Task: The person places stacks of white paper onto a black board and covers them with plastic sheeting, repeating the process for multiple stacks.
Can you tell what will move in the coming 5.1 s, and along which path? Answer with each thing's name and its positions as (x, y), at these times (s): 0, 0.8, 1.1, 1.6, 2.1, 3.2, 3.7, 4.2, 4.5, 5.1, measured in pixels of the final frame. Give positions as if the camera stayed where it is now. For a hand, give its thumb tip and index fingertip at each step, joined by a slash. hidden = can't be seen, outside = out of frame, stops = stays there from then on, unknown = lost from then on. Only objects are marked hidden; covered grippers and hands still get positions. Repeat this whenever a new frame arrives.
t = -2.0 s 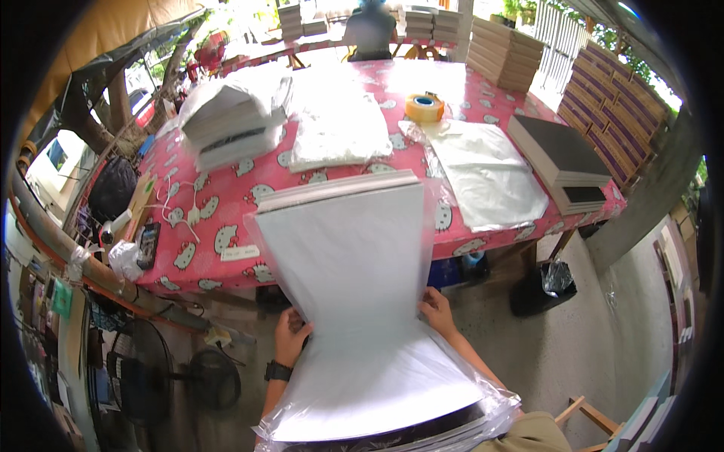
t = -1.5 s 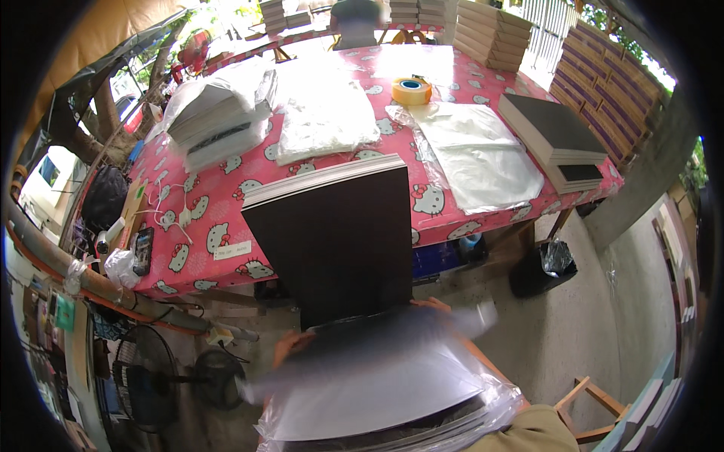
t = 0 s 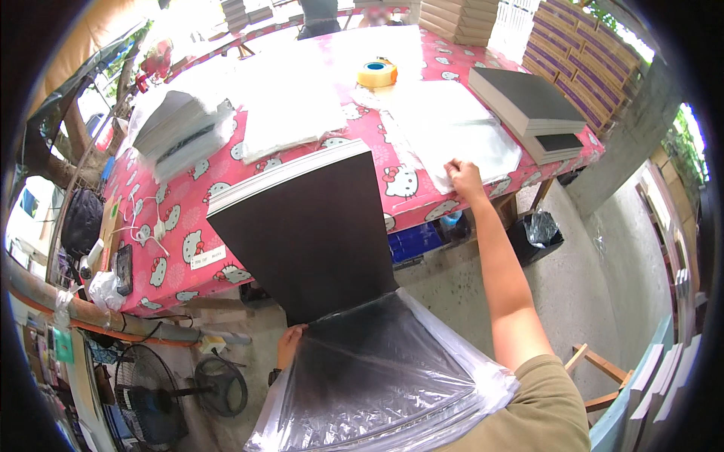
black and white board: (315, 237) (315, 237) (315, 237) (315, 237) (315, 237) (315, 237) (315, 237) (323, 287) (329, 285) (360, 346)
clear plastic bag: (458, 136) (412, 216) (339, 305) (322, 302) (330, 310) (287, 355) (303, 234) (314, 273) (314, 272) (358, 347)
left hand: (298, 330)/(305, 329) (274, 323)/(261, 295) (324, 286)/(321, 271) (291, 265)/(301, 266) (269, 307)/(285, 284) (182, 330)/(192, 307) (212, 237)/(195, 216) (208, 279)/(224, 272) (227, 302)/(240, 289) (285, 330)/(290, 332)
right hand: (448, 166)/(450, 167) (378, 293)/(368, 289) (329, 267)/(319, 254) (320, 264)/(325, 266) (369, 232)/(359, 248) (435, 351)/(404, 351) (383, 182)/(378, 147) (395, 205)/(391, 204) (417, 233)/(403, 223) (415, 288)/(410, 285)

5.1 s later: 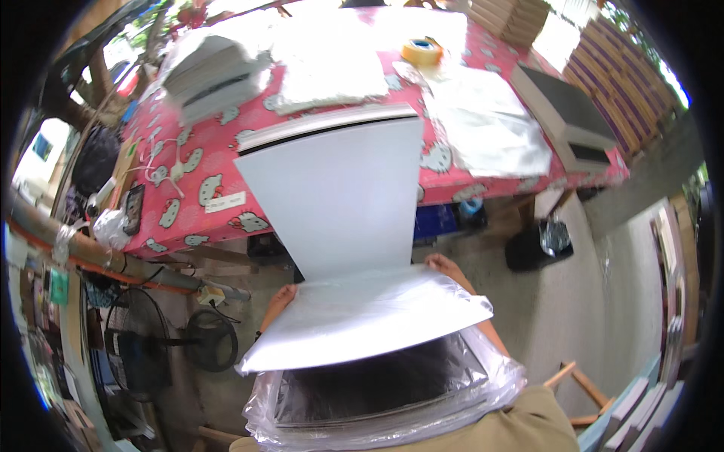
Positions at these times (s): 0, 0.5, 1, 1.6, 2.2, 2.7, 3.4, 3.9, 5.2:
black and white board: (364, 316) (354, 285) (352, 233) (353, 282) (365, 331) (374, 362) (375, 356) (378, 355) (368, 345)
clear plastic bag: (364, 316) (353, 282) (350, 225) (353, 282) (379, 331) (380, 363) (381, 357) (384, 355) (373, 346)
left hand: (289, 290)/(294, 293) (264, 283)/(284, 275) (255, 268)/(262, 274) (300, 297)/(300, 291) (273, 292)/(274, 291) (328, 316)/(329, 299) (303, 285)/(300, 287) (292, 276)/(293, 281) (300, 293)/(306, 291)
right hand: (428, 265)/(424, 261) (428, 243)/(425, 239) (454, 184)/(455, 172) (423, 270)/(420, 261) (433, 264)/(433, 260) (401, 301)/(389, 292) (423, 251)/(418, 255) (418, 252)/(413, 254) (449, 148)/(445, 142)

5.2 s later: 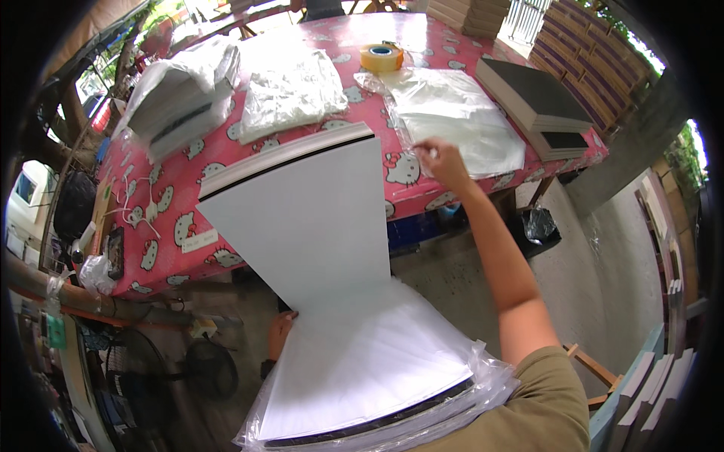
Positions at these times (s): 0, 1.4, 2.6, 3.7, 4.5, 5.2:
black and white board: (362, 362) (355, 376) stops
clear plastic bag: (368, 362) (360, 375) stops
clear plastic bag: (455, 122) (330, 276) (346, 295) (346, 298) (370, 292) (341, 300)
left hand: (290, 316)/(295, 314) (297, 308)/(302, 309) (323, 304)/(307, 269) (312, 285)/(316, 292) (284, 294)/(282, 285) (216, 321)/(254, 294)
right hand: (424, 159)/(420, 153) (340, 252)/(347, 243) (321, 288)/(328, 282) (326, 281)/(336, 277) (444, 193)/(427, 206) (436, 344)/(416, 340)

